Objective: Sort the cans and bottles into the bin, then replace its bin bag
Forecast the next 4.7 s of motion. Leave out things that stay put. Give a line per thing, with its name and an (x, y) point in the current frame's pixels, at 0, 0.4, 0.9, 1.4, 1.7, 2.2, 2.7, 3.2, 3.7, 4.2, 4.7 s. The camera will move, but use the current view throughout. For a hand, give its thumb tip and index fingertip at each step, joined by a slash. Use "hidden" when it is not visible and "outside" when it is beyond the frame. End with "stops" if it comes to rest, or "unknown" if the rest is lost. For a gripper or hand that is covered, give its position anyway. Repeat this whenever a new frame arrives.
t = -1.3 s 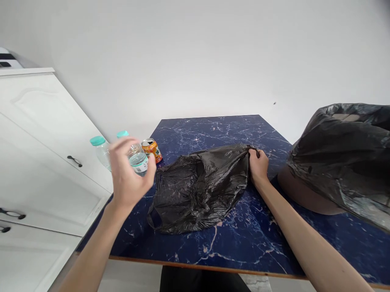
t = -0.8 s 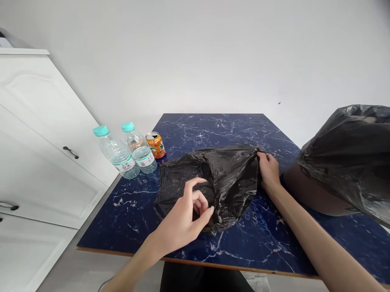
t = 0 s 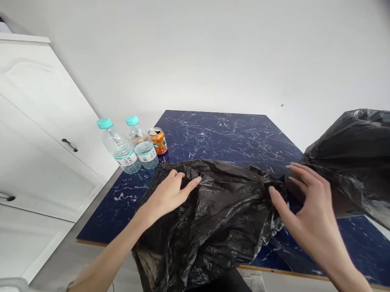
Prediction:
loose black plastic bag: (204, 221) (205, 220) (194, 221) (198, 229) (200, 226) (217, 217) (215, 219) (206, 211) (207, 216) (212, 225) (214, 209)
left hand: (200, 180)/(188, 188) (185, 165)/(184, 175) (164, 184)/(157, 191) (175, 177)/(166, 163) (177, 196)/(174, 178) (188, 169)/(181, 156) (191, 183)/(199, 173) (186, 232)/(196, 190) (153, 291)/(168, 219) (145, 244)/(164, 242) (162, 185)/(155, 180)
right hand: (270, 189)/(288, 166) (241, 236)/(236, 199) (244, 246)/(235, 215) (250, 233)/(237, 210) (241, 246)/(235, 210) (260, 240)/(255, 206) (254, 236)/(247, 207) (243, 227)/(241, 194) (253, 286)/(243, 225) (290, 261)/(254, 236) (263, 202)/(264, 215)

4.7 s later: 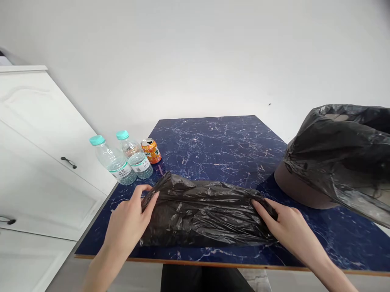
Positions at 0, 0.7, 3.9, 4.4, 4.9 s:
loose black plastic bag: (206, 213) (205, 214) (254, 203) (242, 184) (235, 157)
left hand: (155, 194)/(149, 190) (198, 216)/(197, 189) (230, 214)/(237, 192) (225, 189)/(226, 169) (205, 160)/(206, 158)
right hand: (252, 201)/(256, 214) (251, 201)/(254, 192) (237, 238)/(236, 204) (225, 183)/(227, 168) (225, 155)/(224, 148)

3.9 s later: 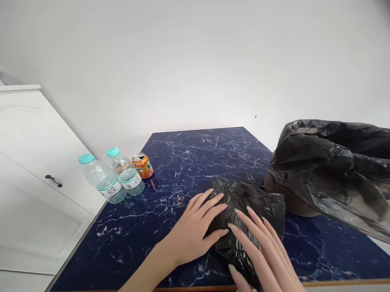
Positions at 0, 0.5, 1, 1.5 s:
loose black plastic bag: (245, 217) (235, 197) (228, 169) (232, 165)
left hand: (224, 231)/(229, 206) (218, 203)/(219, 183) (198, 174)/(199, 171) (199, 182)/(200, 177)
right hand: (230, 257)/(226, 220) (219, 197)/(221, 181) (218, 168)/(217, 160) (211, 169)/(217, 161)

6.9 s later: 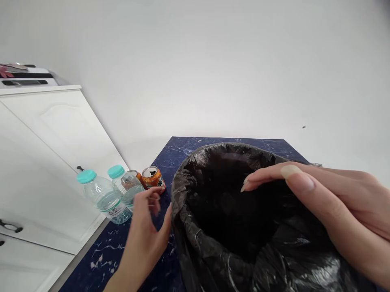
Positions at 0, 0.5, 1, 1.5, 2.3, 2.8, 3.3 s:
clear bottle with teal cap: (105, 198) (105, 200) (119, 181) hidden (228, 183) (241, 209) (241, 209)
right hand: (282, 181)/(252, 187) (272, 185)/(246, 190) (273, 190)/(248, 192) (281, 180)/(253, 185) (279, 181)/(270, 206) (307, 154)/(278, 175) unknown

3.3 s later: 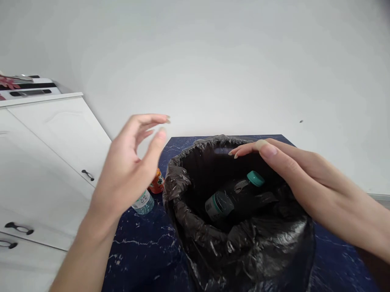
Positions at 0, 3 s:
clear bottle with teal cap: (140, 200) (120, 111)
left hand: (166, 133)/(170, 122) (174, 144)/(139, 80)

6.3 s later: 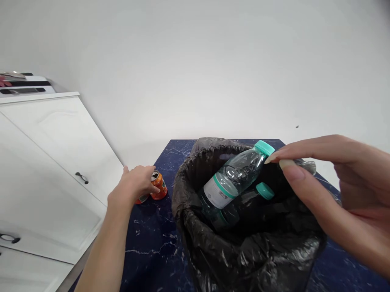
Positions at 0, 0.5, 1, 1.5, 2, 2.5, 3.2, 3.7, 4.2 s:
orange soda can: (158, 186) (164, 180) (160, 129) (212, 163) (236, 189) (242, 223) stops
orange soda can: (141, 197) (141, 197) (141, 197) (141, 197) hidden hidden hidden (146, 154) (239, 178)
left hand: (154, 188)/(157, 177) (165, 178)/(163, 172) (162, 135)/(138, 115) (214, 185)/(185, 111) (257, 211)/(232, 125) (211, 166)/(214, 156) unknown
right hand: (284, 175)/(275, 162) (279, 173)/(268, 174) (281, 173)/(271, 173) (297, 169)/(286, 146) (274, 178)/(263, 154) (264, 199)/(246, 187) (267, 255)/(240, 233) (266, 239)/(229, 213) (274, 186)/(262, 144)

